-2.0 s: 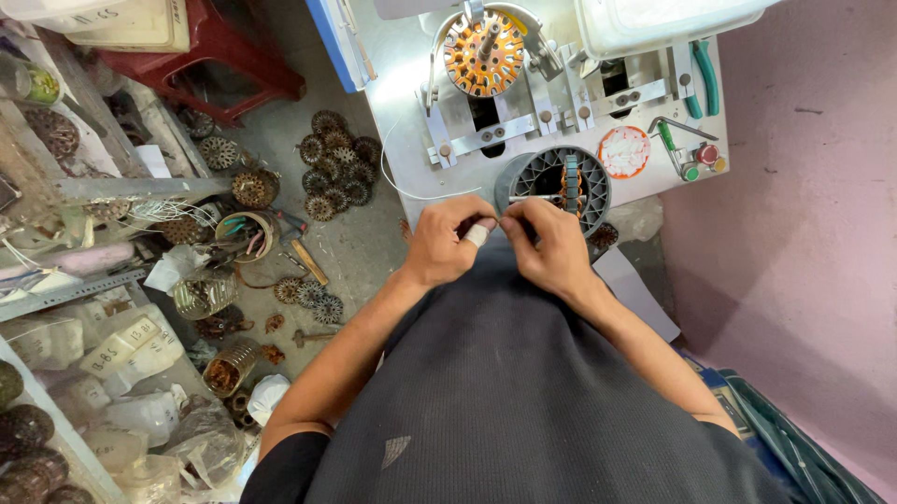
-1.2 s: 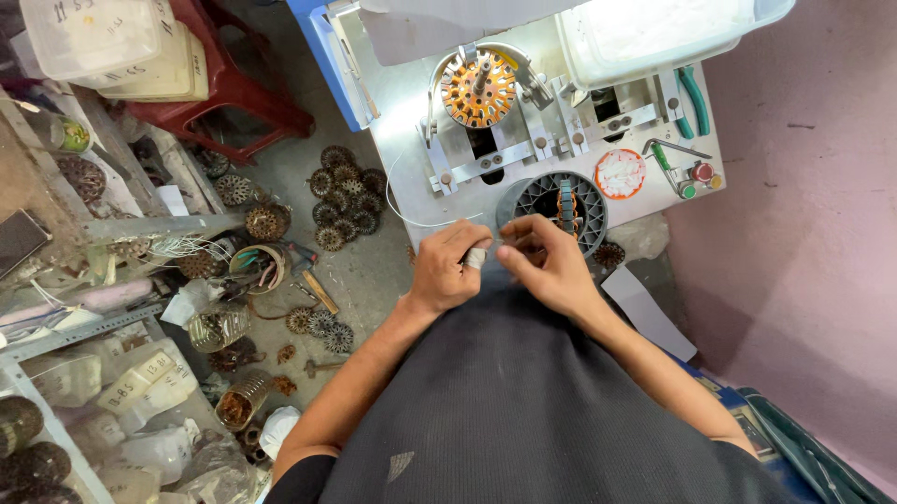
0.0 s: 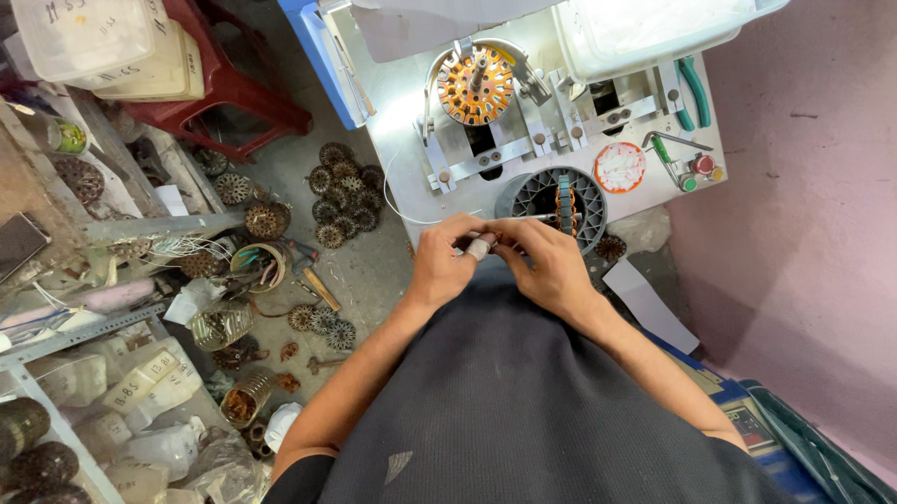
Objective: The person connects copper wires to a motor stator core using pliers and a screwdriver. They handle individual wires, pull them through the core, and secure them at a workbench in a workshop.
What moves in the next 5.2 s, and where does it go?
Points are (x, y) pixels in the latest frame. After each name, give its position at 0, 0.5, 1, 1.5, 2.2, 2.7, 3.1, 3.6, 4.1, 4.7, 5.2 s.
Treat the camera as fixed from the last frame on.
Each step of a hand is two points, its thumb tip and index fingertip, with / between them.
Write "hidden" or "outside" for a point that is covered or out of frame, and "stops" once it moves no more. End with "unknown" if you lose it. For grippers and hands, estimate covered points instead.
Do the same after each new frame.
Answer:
copper-wound stator with blue-grey rim and shaft: (565, 202) (565, 202) (565, 202) (565, 202) (565, 202) (565, 202) (520, 208) (529, 233) (550, 239) (541, 214) (562, 212)
thin copper wire piece: (491, 238) (481, 238) (494, 238) (498, 261) hidden hidden hidden hidden hidden hidden hidden
left hand: (486, 239)/(494, 229) (491, 244)/(493, 242) (491, 242)/(492, 239) (500, 263)/(494, 217) (496, 263)/(485, 236) (477, 239)/(478, 195) (504, 218)/(513, 172) (508, 240)/(510, 226) (510, 255)/(513, 250) (511, 234)/(516, 222) (486, 254)/(481, 232)
right hand: (500, 245)/(497, 225) (505, 247)/(496, 234) (503, 241)/(503, 234) (510, 269)/(507, 253) unknown

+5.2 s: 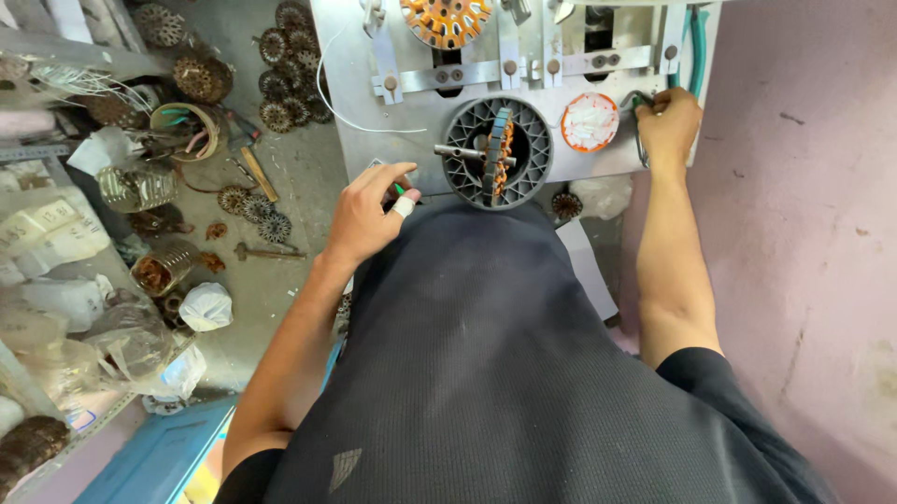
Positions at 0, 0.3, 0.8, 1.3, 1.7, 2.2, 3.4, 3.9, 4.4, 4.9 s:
green-handled screwdriver: (641, 105) (638, 107) (653, 117) (680, 149) (608, 169) (588, 175) (553, 158) (592, 142) (612, 134) hidden
left hand: (416, 191)/(414, 164) (426, 112)/(409, 65) (474, 46)/outside (471, 78)/(457, 26) (487, 178)/(520, 115) (477, 174)/(527, 130) (489, 168)/(515, 151) (488, 172)/(511, 153) (476, 157)/(515, 117) (477, 156)/(517, 119)
right hand: (644, 107)/(658, 100) (640, 110)/(649, 102) (649, 122)/(660, 109) (692, 150)/(717, 148) (582, 172)/(653, 159) (545, 182)/(612, 178) (542, 162)/(585, 148) (526, 175)/(545, 172) (600, 133)/(600, 119) (588, 137)/(596, 132)

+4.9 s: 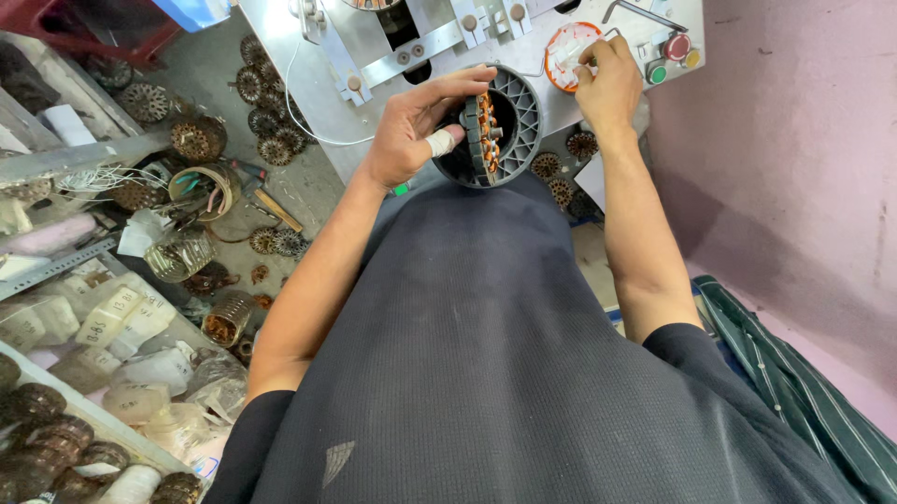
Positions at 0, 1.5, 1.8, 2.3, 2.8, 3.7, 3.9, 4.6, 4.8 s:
copper-wound stator with blue-grey rim and shaft: (481, 134) (527, 145) (527, 160) (523, 166) stops
green-handled screwdriver: hidden (568, 207) (583, 189) (573, 194) (569, 180) (591, 142) (585, 137) (612, 151) (607, 155)
left hand: (458, 138)/(485, 87) (520, 205)/(524, 197) (509, 175)/(519, 134) (504, 175)/(530, 141) (503, 165)/(528, 139) (510, 170)/(527, 134) (510, 172)/(529, 132) (533, 212)/(529, 113) (531, 202)/(537, 111)
right hand: (580, 70)/(587, 61) (545, 195)/(554, 189) (555, 175)/(562, 166) (540, 173)/(546, 166) (540, 171)/(540, 167) (541, 164)/(546, 153) (540, 162)/(548, 149) (614, 139)/(635, 110) (615, 151)/(641, 133)

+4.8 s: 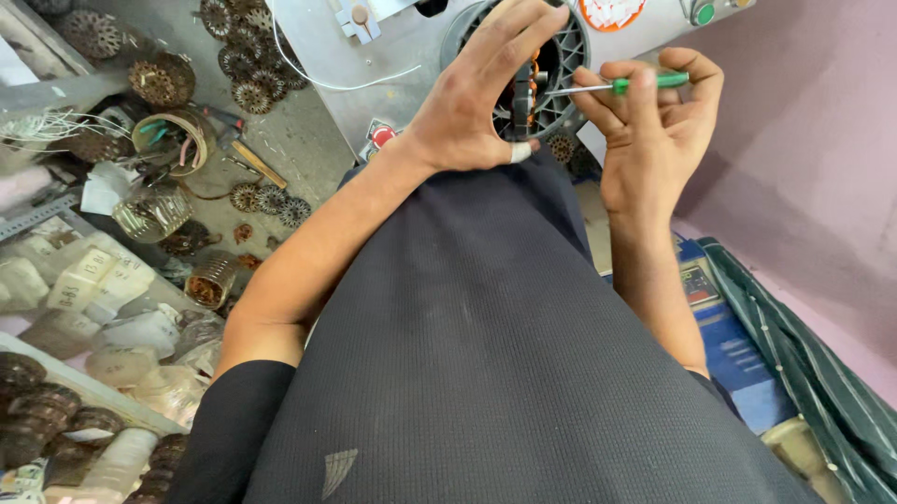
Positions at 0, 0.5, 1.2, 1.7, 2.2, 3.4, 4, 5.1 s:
copper-wound stator with blue-grey rim and shaft: (524, 95) (535, 76) (540, 85) (536, 86) (532, 76) (545, 69) hidden (539, 97)
green-handled screwdriver: (628, 84) (589, 122) (637, 71) (654, 26) (663, 2) hidden (659, 73) (604, 139)
small white insulation paper piece: hidden hidden hidden hidden hidden hidden (596, 54) (560, 106)
left hand: (532, 143)/(548, 16) (509, 81)/(550, 29) (516, 93)/(559, 54) (515, 92)/(547, 52) (503, 74)/(547, 25) (506, 69)/(556, 15) (578, 96)/(586, 41) (510, 109)/(534, 37)
right hand: (638, 78)/(672, 55) (568, 107)/(624, 123) (601, 72)/(670, 43) (577, 89)/(594, 82) (645, 2)/outside outside (622, 55)/(622, 36) (566, 114)/(577, 101)

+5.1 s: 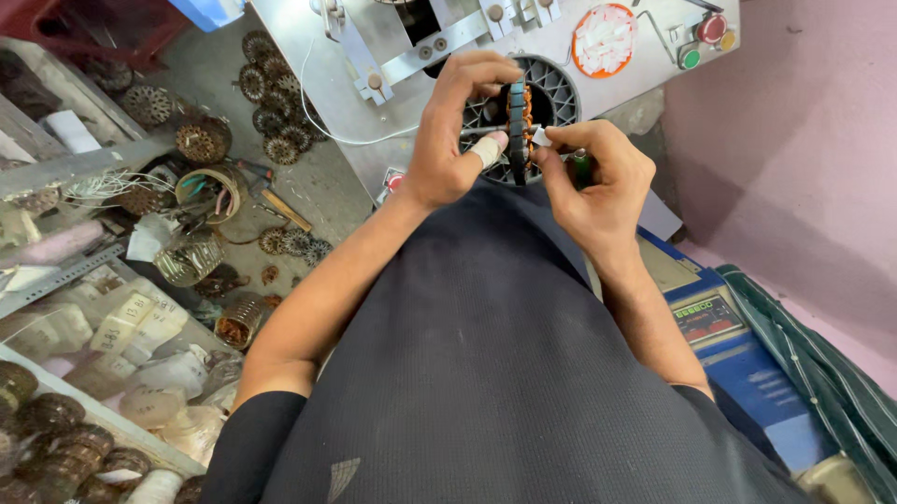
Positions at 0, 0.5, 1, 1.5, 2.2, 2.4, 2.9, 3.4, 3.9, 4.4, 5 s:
copper-wound stator with blue-grey rim and shaft: (520, 130) (514, 129) (506, 134) (500, 134) (503, 130) (507, 131) (516, 122) (518, 124) (518, 131) (505, 125) (505, 125)
green-handled screwdriver: (580, 164) (575, 151) (569, 140) (580, 118) (618, 120) (594, 138) (562, 176) (599, 123) (571, 119) (602, 76) (623, 46)
left hand: (497, 141)/(512, 83) (498, 146)/(529, 107) (501, 140)/(526, 110) (509, 146)/(530, 106) (526, 185)/(532, 79) (526, 179)/(532, 80) (501, 138)/(529, 91) (499, 134)/(534, 91) (504, 137)/(532, 103) (438, 61)/(412, 22) (446, 72)/(429, 37)
right hand: (547, 144)/(554, 133) (535, 138)/(540, 131) (534, 140)/(536, 129) (532, 142)/(539, 128) (620, 115)/(653, 98) (570, 140)/(627, 123) (537, 156)/(576, 186) (564, 121)/(619, 120) (552, 124)/(581, 126) (647, 27)/(633, 25) (603, 53)/(615, 41)

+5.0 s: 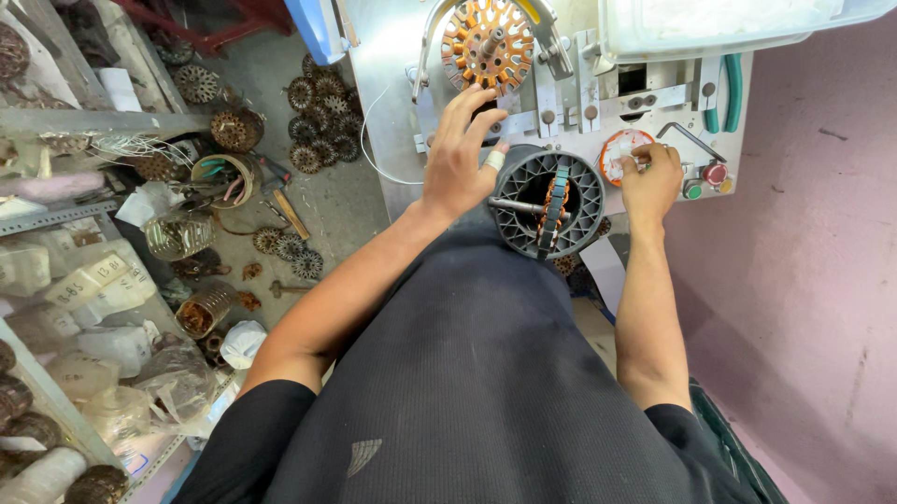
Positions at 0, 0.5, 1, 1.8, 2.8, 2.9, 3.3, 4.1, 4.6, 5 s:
copper-wound stator with blue-grey rim and shaft: (555, 209) (555, 209) (555, 209) (555, 209) (555, 209) (555, 209) (560, 218) (556, 219) (553, 225) (549, 226)
green-handled screwdriver: (642, 161) (678, 175) (632, 278) (594, 282) (612, 272) (595, 283) (605, 268) (579, 268) (587, 253) (613, 231)
small white insulation paper piece: hidden hidden (586, 246) (552, 259) (544, 244) (545, 243) (571, 226) (563, 225) stops
left hand: (505, 147)/(501, 117) (547, 172)/(547, 151) (578, 252)/(584, 238) (546, 262)/(544, 249) (534, 242)/(531, 233) (535, 241)/(532, 232) (531, 217)/(549, 191) (531, 224)/(569, 203) stops
right hand: (624, 161)/(636, 155) (653, 153)/(661, 154) (592, 241)/(603, 238) (551, 265)/(568, 258) (575, 252)/(594, 232) (560, 259)/(575, 245) (576, 232)/(585, 224) (564, 229)/(571, 227) stops

